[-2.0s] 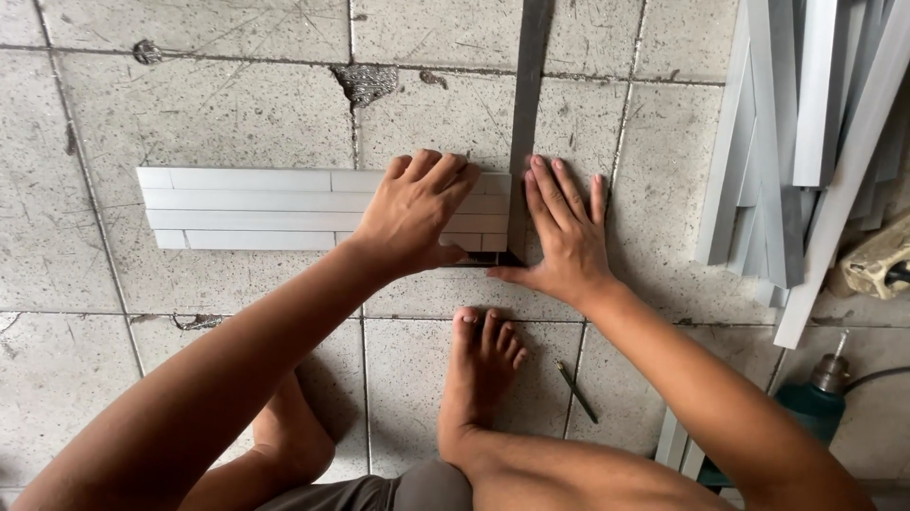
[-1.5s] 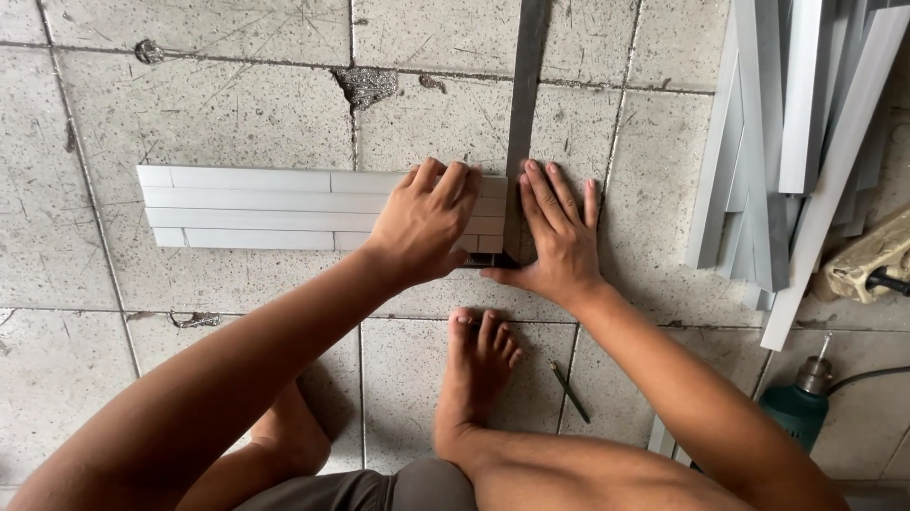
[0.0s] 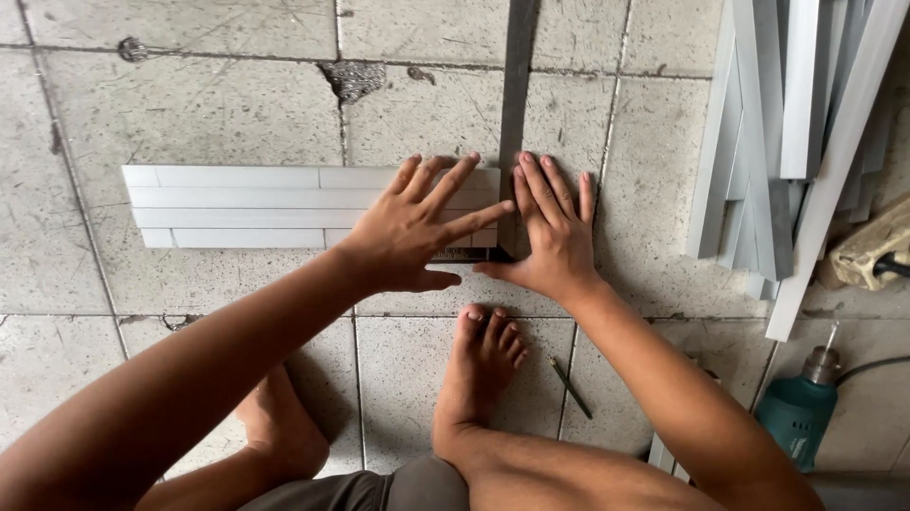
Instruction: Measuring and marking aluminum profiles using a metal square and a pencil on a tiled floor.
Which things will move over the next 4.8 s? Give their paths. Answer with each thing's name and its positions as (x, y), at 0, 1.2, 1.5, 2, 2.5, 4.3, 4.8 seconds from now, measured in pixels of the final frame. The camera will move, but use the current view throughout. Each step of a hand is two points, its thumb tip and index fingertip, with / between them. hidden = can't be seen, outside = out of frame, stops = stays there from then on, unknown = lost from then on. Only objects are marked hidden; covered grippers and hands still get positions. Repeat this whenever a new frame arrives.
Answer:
metal try square: (510, 131) (516, 134) (516, 131) (515, 137) (515, 139) (487, 133) (494, 131)
left hand: (446, 288)/(505, 198) (439, 276)/(495, 199) (450, 274)/(493, 185) (466, 247)/(496, 185) (473, 253)/(499, 183) (448, 247)/(473, 182) (476, 241)/(502, 198)
right hand: (465, 268)/(514, 168) (468, 270)/(517, 171) (471, 272)/(519, 172) (469, 273)/(517, 173) (471, 273)/(516, 175) (446, 278)/(489, 180) unknown

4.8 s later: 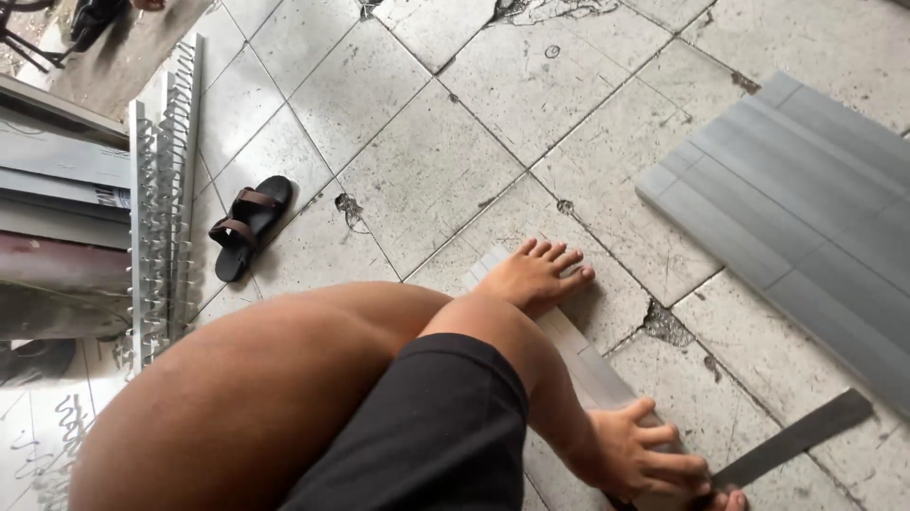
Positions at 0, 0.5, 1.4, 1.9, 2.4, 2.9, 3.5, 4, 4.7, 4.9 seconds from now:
metal try square: (741, 443) (751, 449) (755, 456) (749, 460) (722, 458) (732, 473) (741, 480) (690, 440) (653, 435) (639, 441)
left hand: (634, 487)/(695, 488) (632, 467)/(689, 472) (622, 456)/(701, 464) (628, 467)/(708, 472) (647, 433)/(770, 446) (602, 298)/(653, 318) (657, 327)/(692, 341) (642, 399)/(731, 384) (577, 462)/(696, 448) (582, 482)/(698, 451)

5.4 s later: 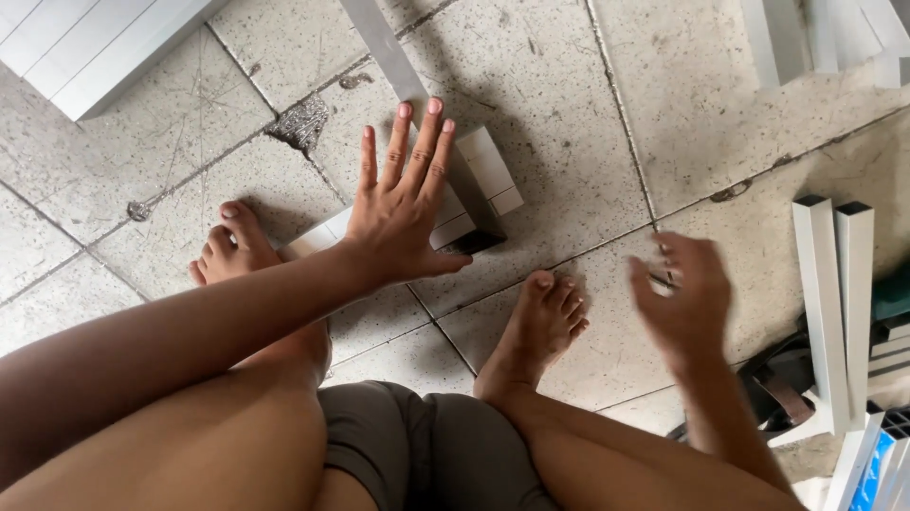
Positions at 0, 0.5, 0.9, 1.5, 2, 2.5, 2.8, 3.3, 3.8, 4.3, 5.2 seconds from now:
metal try square: (452, 170) (449, 162) (448, 163) (446, 158) (448, 160) (447, 158) (449, 160) (450, 156) (446, 162) (371, 180) (427, 154)
green pencil: (663, 281) (681, 254) (603, 174) (557, 130) (560, 128) (550, 160) (549, 161) (565, 185) (585, 193) (589, 186) (562, 147)
left hand: (464, 261)/(448, 124) (472, 264)/(447, 120) (470, 268)/(440, 121) (464, 265)/(440, 120) (463, 264)/(441, 118) (463, 262)/(439, 116) (464, 263)/(441, 116) (464, 261)/(442, 114) (454, 267)/(439, 122) (396, 291)/(379, 162) (446, 259)/(421, 115)
right hand: (629, 263)/(649, 238) (663, 266)/(697, 240) (579, 180)/(565, 160) (540, 121)/(525, 124) (537, 133)/(524, 113) (512, 170)/(507, 156) (510, 169)/(505, 161) (517, 189)/(517, 190) (544, 201)/(543, 200) (546, 194)/(540, 195) (515, 164)/(509, 152)

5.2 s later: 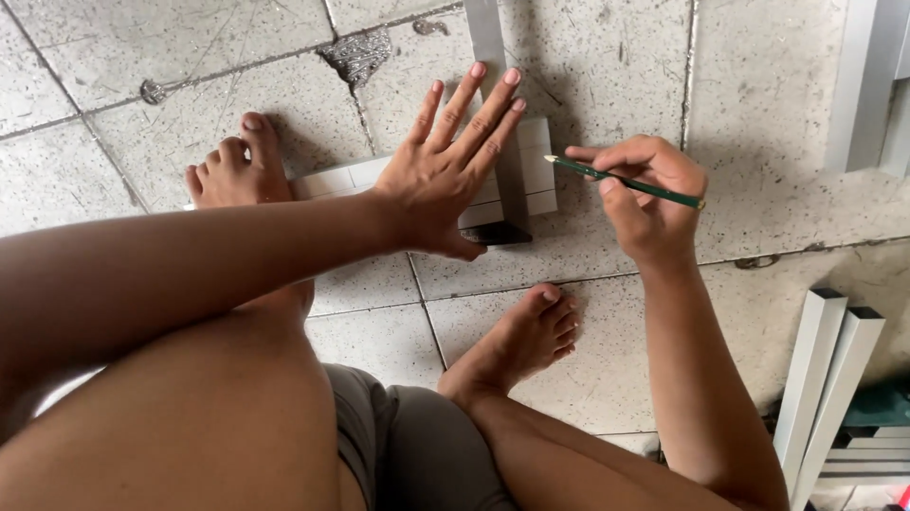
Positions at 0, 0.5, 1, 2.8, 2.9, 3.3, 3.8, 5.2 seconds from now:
metal try square: (505, 145) (509, 146) (508, 145) (403, 114) (403, 114) (403, 114) (403, 114) (314, 112)
green pencil: (624, 182) (613, 178) (605, 172) (477, 146) (472, 129) (456, 129) (461, 146) (554, 136)
left hand: (482, 253)/(519, 104) (480, 250)/(521, 104) (481, 251)/(518, 102) (305, 200)/(312, 40) unknown
right hand: (602, 182)/(600, 168) (590, 177)/(589, 164) (581, 174)/(581, 162) (469, 210)/(458, 123) (478, 212)/(445, 106) (467, 203)/(422, 109) (466, 220)/(435, 122) (528, 138)/(516, 121)

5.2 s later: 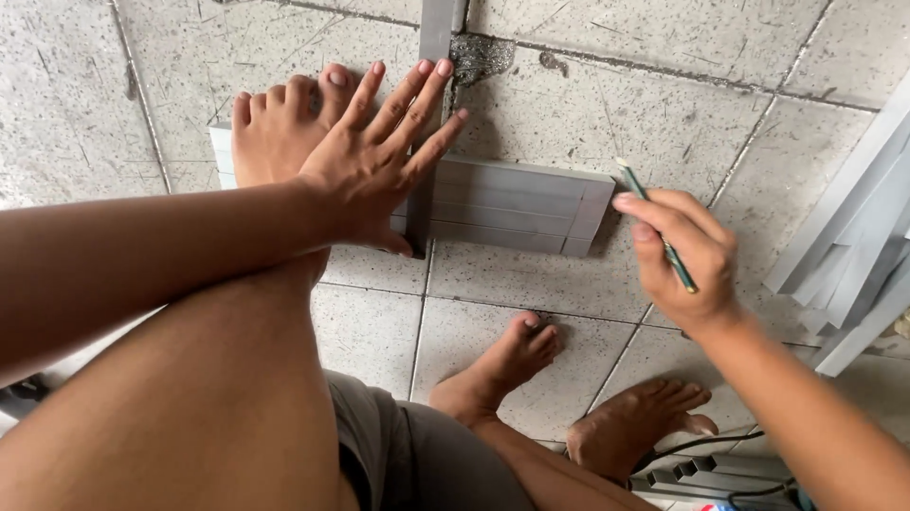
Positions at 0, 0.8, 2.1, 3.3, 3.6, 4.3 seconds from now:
metal try square: (427, 128) (582, 168) (573, 169) (574, 170) (574, 167) (557, 172)
green pencil: (657, 227) (727, 242) (642, 239) (636, 251) (638, 260) (641, 265)
left hand: (411, 256)/(466, 112) (552, 262)/(618, 106) (545, 261)/(612, 101) (544, 258)/(614, 101) (546, 261)/(614, 100) (525, 264)/(594, 109)
right hand: (632, 221)/(619, 200) (720, 231)/(726, 209) (628, 237)/(622, 213) (612, 255)/(611, 234) (609, 265)/(607, 247) (622, 268)/(610, 254)

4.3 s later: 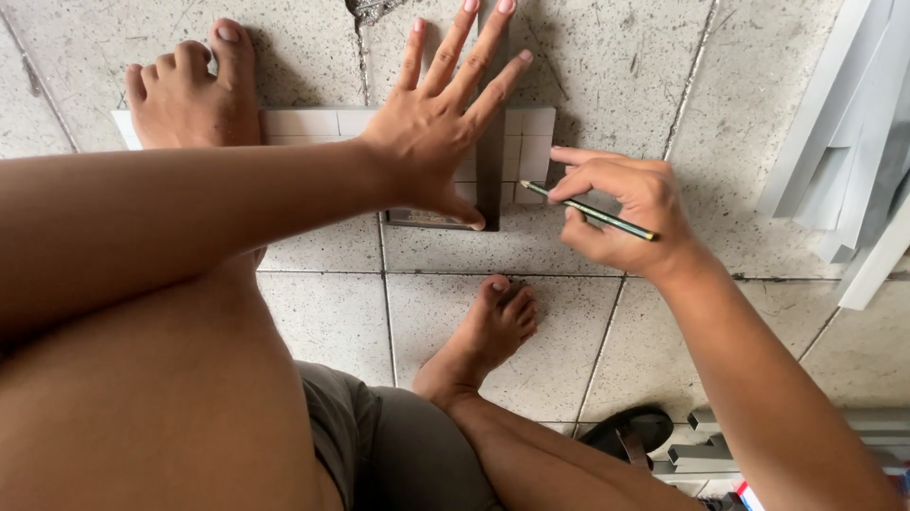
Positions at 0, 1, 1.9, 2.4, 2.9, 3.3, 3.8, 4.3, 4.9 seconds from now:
metal try square: (492, 121) (383, 128) (360, 138) (360, 139) (358, 141) (357, 138) (353, 140) (351, 130) (342, 106)
green pencil: (589, 212) (592, 180) (576, 182) (578, 189) (579, 181) (578, 184) (576, 179) (603, 129) (517, 131)
left hand: (478, 228)/(526, 51) (377, 215)/(404, 77) (375, 225)/(390, 88) (373, 222)/(385, 88) (372, 225)/(385, 85) (371, 223)/(384, 86) (369, 226)/(384, 82) (362, 218)/(384, 80) (310, 207)/(316, 14)
right hand: (570, 218)/(556, 203) (565, 171)/(564, 144) (553, 186)/(547, 171) (553, 193)/(545, 179) (555, 185)/(546, 170) (550, 190)/(544, 175) (549, 184)/(543, 167) (564, 123)/(555, 104) (498, 196)/(489, 108)

